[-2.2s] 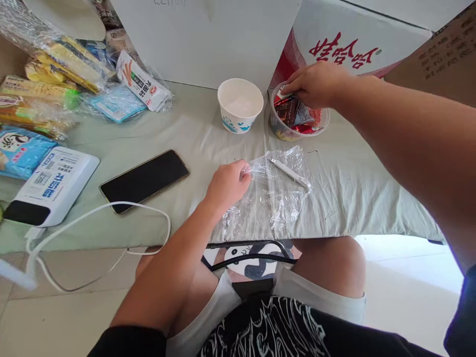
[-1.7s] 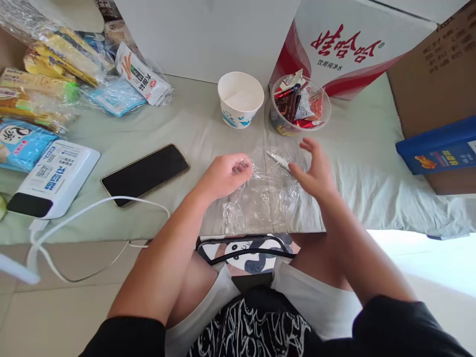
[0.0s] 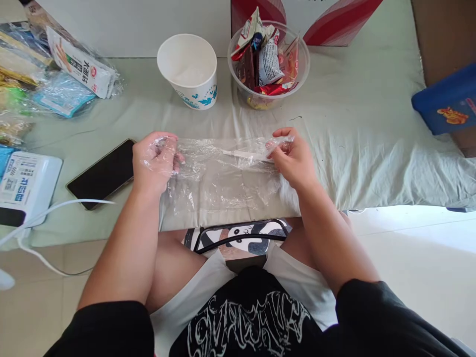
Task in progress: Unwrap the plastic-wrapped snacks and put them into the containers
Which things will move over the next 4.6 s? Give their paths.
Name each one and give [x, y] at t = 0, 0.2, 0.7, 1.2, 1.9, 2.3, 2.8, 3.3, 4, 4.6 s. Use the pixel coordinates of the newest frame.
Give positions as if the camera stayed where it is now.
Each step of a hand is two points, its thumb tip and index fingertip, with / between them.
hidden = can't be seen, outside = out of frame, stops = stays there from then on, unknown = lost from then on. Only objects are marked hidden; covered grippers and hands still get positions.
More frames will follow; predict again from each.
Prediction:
clear plastic wrap: [219, 174] [210, 167] [220, 167] [224, 158] [224, 163] [222, 172] [227, 183] [224, 163] [227, 150] [236, 164]
left hand: [182, 136]/[176, 141] [167, 120]/[162, 132] [183, 152]/[175, 144] [165, 148]/[156, 149] [158, 137]/[159, 142] [168, 159]/[166, 137] [168, 139]/[186, 122] [181, 143]/[158, 105] [207, 155]/[202, 149] [213, 167]/[216, 169]
right hand: [263, 141]/[268, 139] [255, 155]/[263, 149] [286, 136]/[279, 140] [305, 133]/[296, 134] [277, 137]/[287, 135] [320, 120]/[311, 122] [235, 186]/[233, 153] [250, 158]/[256, 137] [255, 158]/[267, 133] [267, 163]/[262, 165]

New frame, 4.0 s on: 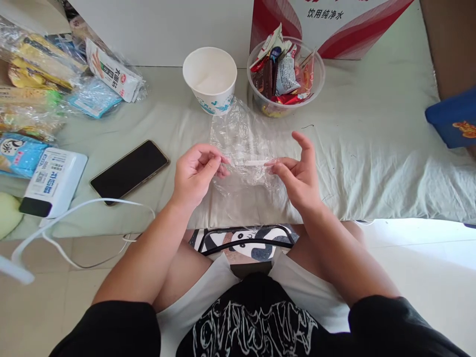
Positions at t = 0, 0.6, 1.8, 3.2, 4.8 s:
clear plastic wrap: [244, 154] [251, 168] [246, 168] [254, 159] hidden
left hand: [225, 157]/[220, 152] [229, 169]/[232, 171] [241, 168]/[235, 162] [235, 166]/[232, 156] [185, 151]/[182, 149]
right hand: [271, 163]/[283, 139] [282, 167]/[276, 169] [257, 174]/[261, 174] [265, 173]/[271, 175] [177, 75]/[186, 73]

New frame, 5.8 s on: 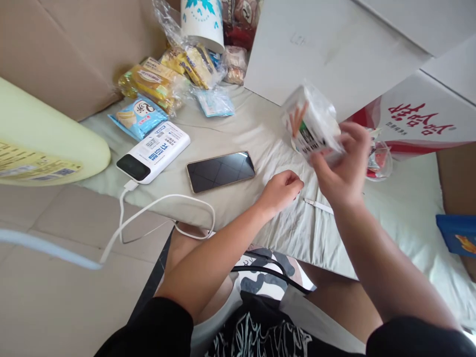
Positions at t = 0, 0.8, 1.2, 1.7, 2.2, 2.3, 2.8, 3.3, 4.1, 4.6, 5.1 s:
white snack packets with orange stick picture: [312, 124] [315, 192] [319, 199] [323, 195] [317, 176] [316, 175] [313, 171] [327, 181] [322, 180] [323, 182] [316, 181]
clear plastic wrap: [312, 124] [311, 195] [315, 200] [318, 197] [312, 183] [310, 178] [307, 174] [323, 182] [318, 182] [318, 184] [311, 184]
white utility knife: [320, 205] [320, 205] [320, 205] [320, 205] [320, 205] [323, 203] [351, 191] [341, 194] [337, 190] [328, 190] [323, 189]
left hand: [303, 183]/[300, 185] [334, 204]/[323, 198] [333, 230]/[330, 212] [330, 213]/[316, 175] [330, 201]/[312, 184] [332, 202]/[311, 180] [324, 192]/[310, 182] [323, 209]/[321, 198] [318, 202]/[313, 201] [321, 206]/[320, 173] [312, 200]/[318, 192]
right hand: [312, 157]/[323, 134] [323, 217]/[320, 218] [319, 212]/[333, 199] [329, 209]/[324, 205] [339, 212]/[334, 201] [343, 211]/[340, 199] [359, 207]/[345, 206] [361, 212]/[334, 203] [353, 207]/[334, 208] [343, 206]/[326, 208] [336, 204]/[325, 195]

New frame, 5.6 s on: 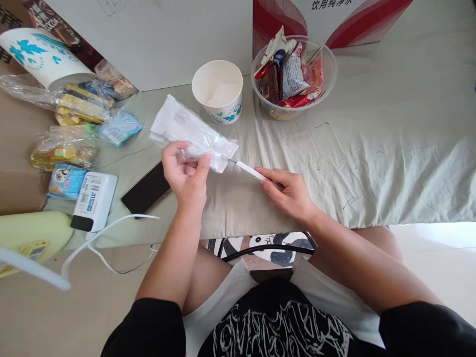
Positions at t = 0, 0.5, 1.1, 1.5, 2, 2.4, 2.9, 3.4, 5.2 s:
white snack packets with orange stick picture: [192, 134] [258, 177] [252, 183] [260, 189] [257, 189] [257, 190] [249, 188] [252, 187] [324, 30]
clear plastic wrap: [199, 139] [259, 175] [247, 181] [254, 186] [247, 179] [246, 174] [247, 179] [244, 183] [249, 170]
white utility knife: [251, 172] [284, 148] [291, 154] stops
left hand: [208, 157]/[188, 144] [256, 183]/[232, 150] [220, 166]/[218, 158] [213, 182]/[217, 170] [220, 155]/[220, 169] [215, 150]/[213, 169] [230, 168]/[218, 181] [238, 197]/[241, 181] [226, 158]/[232, 172]
right hand: [262, 182]/[250, 174] [298, 157]/[292, 148] [275, 197]/[272, 188] [312, 158]/[305, 156] [270, 195]/[267, 183] [270, 209]/[268, 214] [260, 196]/[256, 188] [259, 204]/[255, 178] [328, 52]/[342, 35]

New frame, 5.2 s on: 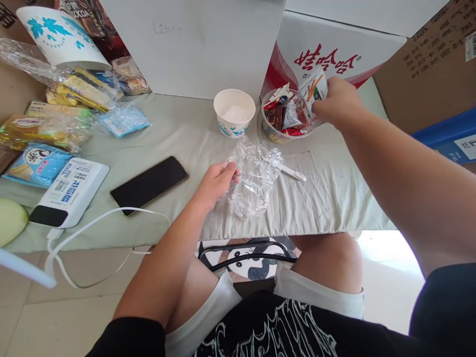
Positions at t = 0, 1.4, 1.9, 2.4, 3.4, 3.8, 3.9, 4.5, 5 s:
white snack packets with orange stick picture: [312, 93] [303, 95] [323, 76] [346, 70] [316, 88] [311, 101] stops
clear plastic wrap: [254, 177] [250, 176] [247, 178] [249, 177] [247, 176] [244, 181] [246, 178] [252, 174] [249, 190]
left hand: [236, 163]/[238, 177] [237, 162]/[238, 177] [237, 162]/[238, 178] [237, 162]/[238, 177] [235, 162]/[236, 177] [235, 164]/[237, 176] [235, 164]/[235, 176] [236, 156]/[236, 167] [216, 158]/[213, 163]
right hand: [313, 106]/[321, 99] [313, 112]/[313, 100] [324, 89]/[320, 82] [337, 85]/[340, 76] [312, 95]/[318, 74] [261, 195]/[252, 177] [264, 193]/[257, 187] [281, 189]/[274, 189] [279, 206]/[276, 184]

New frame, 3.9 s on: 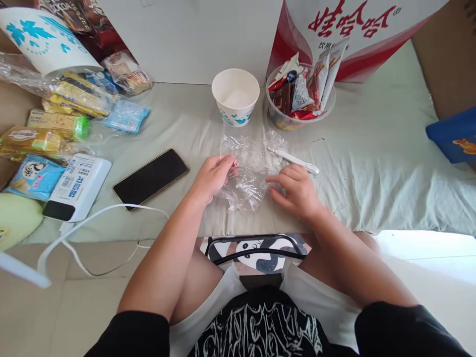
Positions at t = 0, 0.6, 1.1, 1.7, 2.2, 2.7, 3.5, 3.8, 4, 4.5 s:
clear plastic wrap: [249, 171] [255, 166] [252, 184] [249, 190] [264, 160] [269, 153] [257, 167] [258, 165] [258, 163] [264, 165]
left hand: [236, 155]/[237, 168] [237, 147]/[237, 159] [216, 149]/[213, 155] [218, 150]/[213, 147] [257, 201]/[260, 182] [233, 154]/[223, 161] [216, 153]/[215, 157] [213, 149]/[211, 153] [213, 150]/[210, 152] [222, 159]/[220, 143]
right hand: [269, 187]/[261, 181] [289, 183]/[280, 183] [285, 202]/[282, 177] [289, 214]/[294, 203] [318, 161]/[312, 173] [323, 150]/[318, 161] [300, 167]/[306, 154] [304, 160]/[309, 150] [300, 158]/[308, 144] [302, 168]/[309, 147]

